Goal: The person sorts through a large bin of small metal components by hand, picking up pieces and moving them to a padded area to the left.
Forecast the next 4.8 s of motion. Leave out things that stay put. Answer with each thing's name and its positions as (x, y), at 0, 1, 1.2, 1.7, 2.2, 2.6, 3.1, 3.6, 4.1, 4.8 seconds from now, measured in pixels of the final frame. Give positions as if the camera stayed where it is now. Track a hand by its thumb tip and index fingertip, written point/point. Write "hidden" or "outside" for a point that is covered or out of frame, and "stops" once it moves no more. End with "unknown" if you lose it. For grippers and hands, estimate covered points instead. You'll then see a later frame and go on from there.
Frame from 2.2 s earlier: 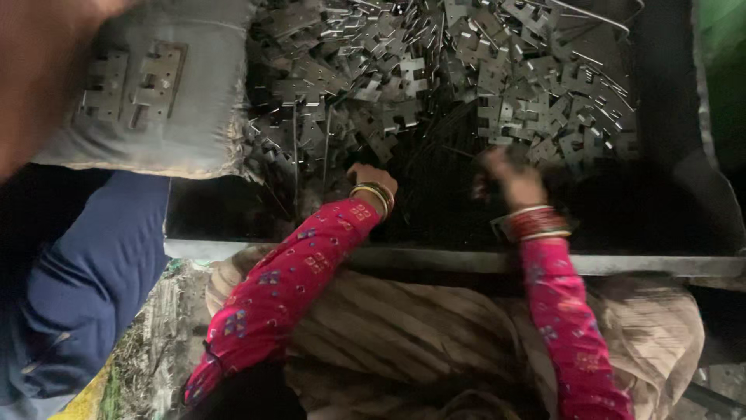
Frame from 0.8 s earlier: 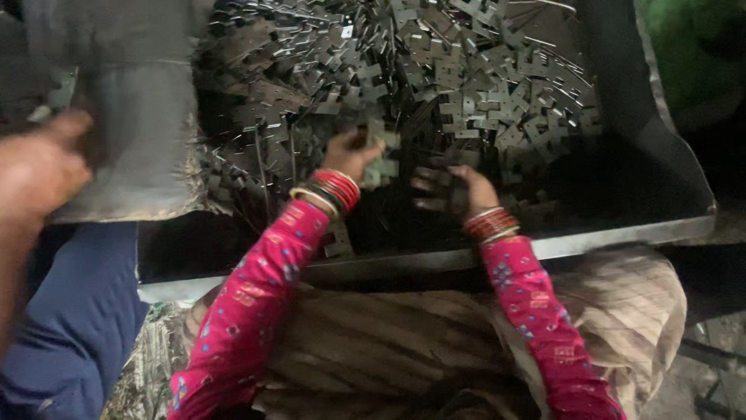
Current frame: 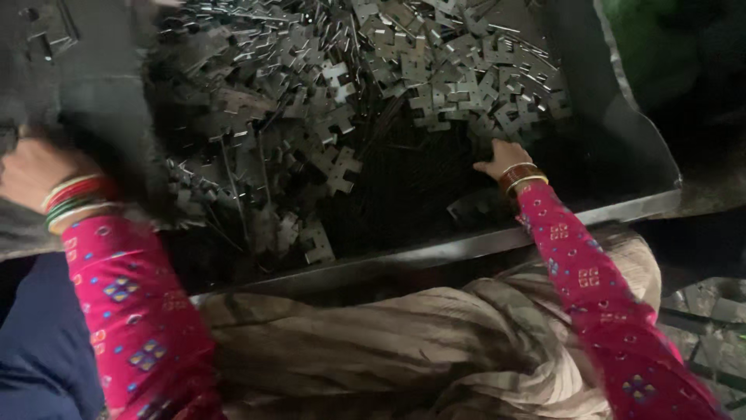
notched metal hinge plate: hidden (346, 140) (339, 124) (334, 125) (296, 111) outside outside stops
notched metal hinge plate: hidden (432, 122) (441, 132) (467, 159) hidden hidden hidden hidden hidden hidden
notched metal hinge plate: hidden hidden hidden hidden hidden hidden hidden (319, 112) (290, 62) (287, 99)
notched metal hinge plate: hidden hidden hidden hidden hidden hidden (491, 119) (396, 132) (420, 112) hidden
left hand: (76, 109)/(27, 109) (343, 147)/(334, 140) (343, 128)/(335, 121) (345, 117)/(343, 109) (296, 134)/(290, 119) (27, 135)/outside (335, 187)/(331, 186) (309, 116)/(307, 102) (276, 96)/(274, 59) (268, 127)/(264, 93)
right hand: (476, 166)/(496, 148) (424, 126)/(425, 126) (395, 154)/(410, 149) (480, 128)/(468, 132) (414, 160)/(427, 152) (464, 150)/(483, 129) (507, 132)/(502, 114) (390, 141)/(387, 137) (402, 127)/(403, 117) (420, 149)/(439, 143)

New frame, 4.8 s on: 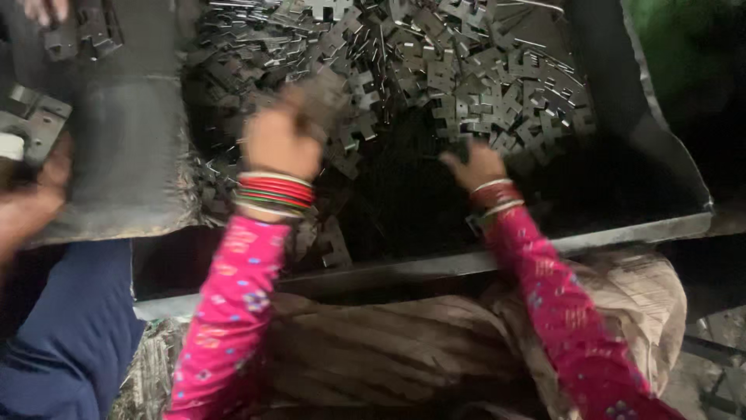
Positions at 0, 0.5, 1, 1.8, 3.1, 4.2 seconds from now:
notched metal hinge plate: (321, 103) (204, 120) (95, 137) stops
notched metal hinge plate: hidden hidden hidden (351, 102) hidden (48, 157)
left hand: (301, 129)/(299, 96) (165, 91)/(116, 71) (348, 194)/(344, 191) (329, 110)/(320, 79) (47, 136)/(12, 124) (382, 159)/(376, 125)
right hand: (444, 157)/(463, 151) (504, 158)/(517, 144) (478, 138)/(467, 131) (442, 153)/(443, 148) (488, 155)/(499, 143) (389, 234)/(399, 229)

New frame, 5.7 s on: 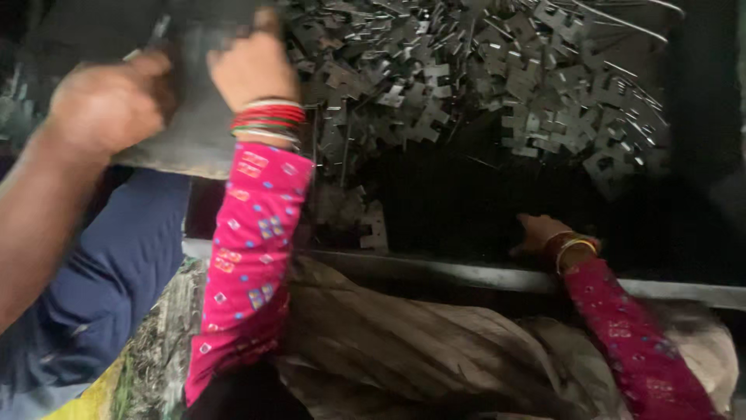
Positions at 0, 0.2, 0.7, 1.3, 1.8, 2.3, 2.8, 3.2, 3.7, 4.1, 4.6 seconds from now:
notched metal hinge plate: (280, 35) (253, 45) (193, 68) hidden hidden hidden hidden hidden hidden hidden hidden
notched metal hinge plate: hidden hidden hidden hidden (417, 113) (470, 169) (415, 69) (296, 72) (173, 75) hidden hidden
notched metal hinge plate: hidden hidden (529, 172) (468, 195) (491, 155) (481, 171) hidden hidden hidden hidden hidden
notched metal hinge plate: hidden hidden hidden hidden hidden hidden hidden hidden (541, 193) (541, 188) (520, 184)
left hand: (273, 45)/(267, 27) (211, 43)/(192, 18) (392, 148)/(388, 148) (401, 166)/(398, 164) (396, 86)/(410, 91) (469, 185)/(462, 158) (394, 98)/(399, 66) (196, 55)/(198, 65) (394, 133)/(381, 125) (406, 169)/(402, 154) (421, 137)/(415, 108)
right hand: (514, 242)/(521, 221) (526, 234)/(521, 222) (556, 192)/(554, 168) (455, 200)/(455, 179) (470, 165)/(481, 157) (494, 170)/(477, 165) (535, 233)/(549, 222) (524, 227)/(535, 218) (565, 182)/(555, 188) (528, 179)/(527, 178) (428, 220)/(434, 212)

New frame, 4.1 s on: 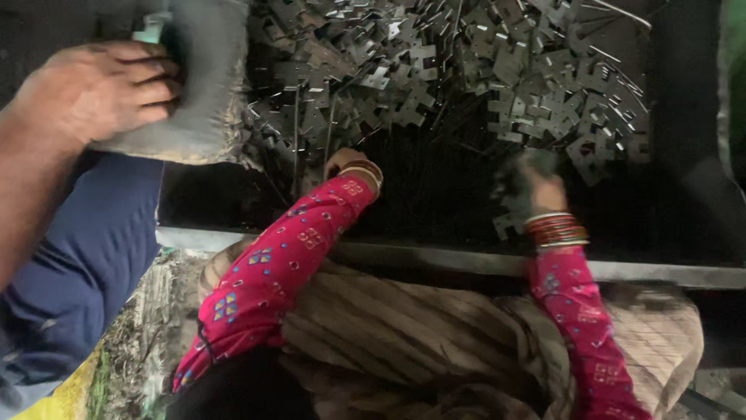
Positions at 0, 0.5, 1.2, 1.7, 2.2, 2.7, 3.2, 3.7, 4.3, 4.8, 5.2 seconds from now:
notched metal hinge plate: hidden (419, 123) (460, 159) (342, 48) (246, 57) (149, 65) (149, 65) (149, 65) hidden hidden hidden
notched metal hinge plate: (525, 175) (505, 171) (478, 166) hidden hidden hidden hidden hidden hidden hidden hidden
notched metal hinge plate: hidden hidden hidden hidden hidden hidden (392, 97) (421, 87) (467, 163) (303, 40) (236, 51)
notched metal hinge plate: hidden hidden hidden hidden hidden (577, 132) (441, 174) (505, 164) (468, 167) hidden hidden
left hand: (392, 158)/(388, 143) (407, 124)/(401, 96) (461, 171)/(445, 153) (324, 76)/(315, 38) (202, 39)/(178, 20) (371, 126)/(371, 131) (396, 122)/(386, 104) (411, 81)/(401, 62) (451, 170)/(452, 155) (299, 55)/(291, 32) (153, 38)/(137, 37)
right hand: (512, 166)/(510, 166) (415, 209)/(420, 201) (485, 161)/(468, 158) (497, 219)/(508, 208) (497, 216)/(505, 203) (572, 174)/(576, 153) (430, 182)/(441, 177) (479, 167)/(485, 165) (475, 168)/(462, 172) (520, 230)/(530, 210) (525, 209)/(542, 197)

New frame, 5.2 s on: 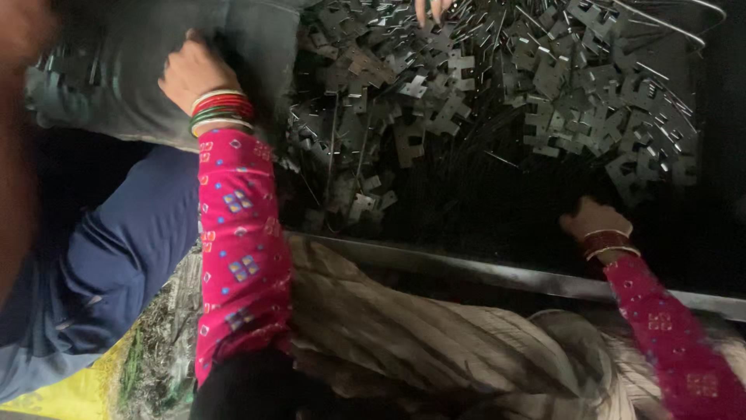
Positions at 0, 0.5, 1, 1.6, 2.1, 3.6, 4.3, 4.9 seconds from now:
metal tongs: (347, 146) (347, 146) (347, 146) (347, 146) (347, 146) hidden (393, 113) (540, 202)
notched metal hinge plate: (287, 54) (210, 63) (210, 63) (210, 63) (210, 63) hidden hidden hidden
notched metal hinge plate: hidden hidden (445, 113) (454, 64) (518, 181) (196, 66) stops
notched metal hinge plate: hidden (629, 165) (482, 162) (569, 174) (521, 184) hidden hidden hidden
left hand: (209, 34)/(195, 33) (423, 158)/(423, 145) (441, 97)/(437, 93) (444, 66)/(439, 46) (504, 193)/(495, 172) (357, 152)/(328, 116) (412, 124)/(370, 83) (485, 222)/(499, 191)
right hand: (564, 226)/(583, 215) (630, 204)/(639, 189) (467, 177)/(468, 162) (540, 175)/(535, 173) (540, 180)/(511, 171) (442, 230)/(460, 216) (451, 217)/(461, 200) (606, 198)/(582, 199)

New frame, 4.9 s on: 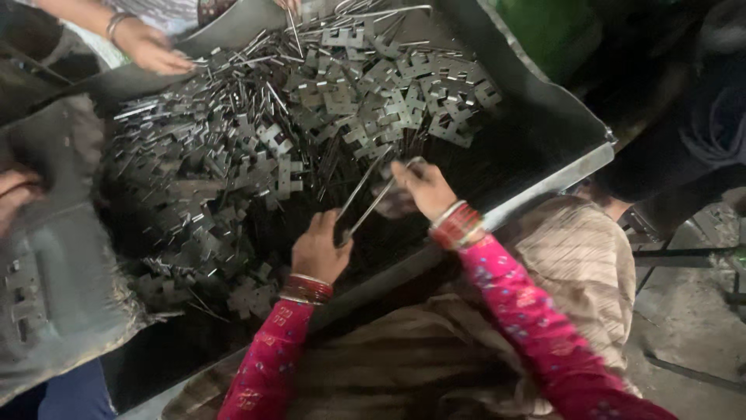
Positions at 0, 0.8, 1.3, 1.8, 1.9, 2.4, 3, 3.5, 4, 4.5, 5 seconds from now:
metal tongs: (367, 198) (387, 178) (298, 184) (382, 161) (387, 157) (375, 232) (358, 212) (353, 181) (235, 205) (299, 233) (275, 192)
left hand: (349, 238)/(339, 210) (382, 172)/(403, 157) (276, 189)/(290, 170) (356, 184)/(356, 158) (370, 186)/(363, 157) (358, 258)/(349, 230) (335, 215)/(351, 192) (374, 208)/(362, 188) (254, 222)/(240, 212) (305, 257)/(295, 235) (255, 209)/(243, 192)
right hand: (402, 165)/(394, 175) (475, 177)/(477, 160) (473, 174)/(475, 159) (462, 179)/(467, 165) (461, 180)/(465, 166) (458, 178)/(461, 167) (434, 181)/(442, 167) (376, 207)/(382, 173) (271, 221)/(263, 174) (320, 254)/(315, 211) (321, 223)/(322, 170)

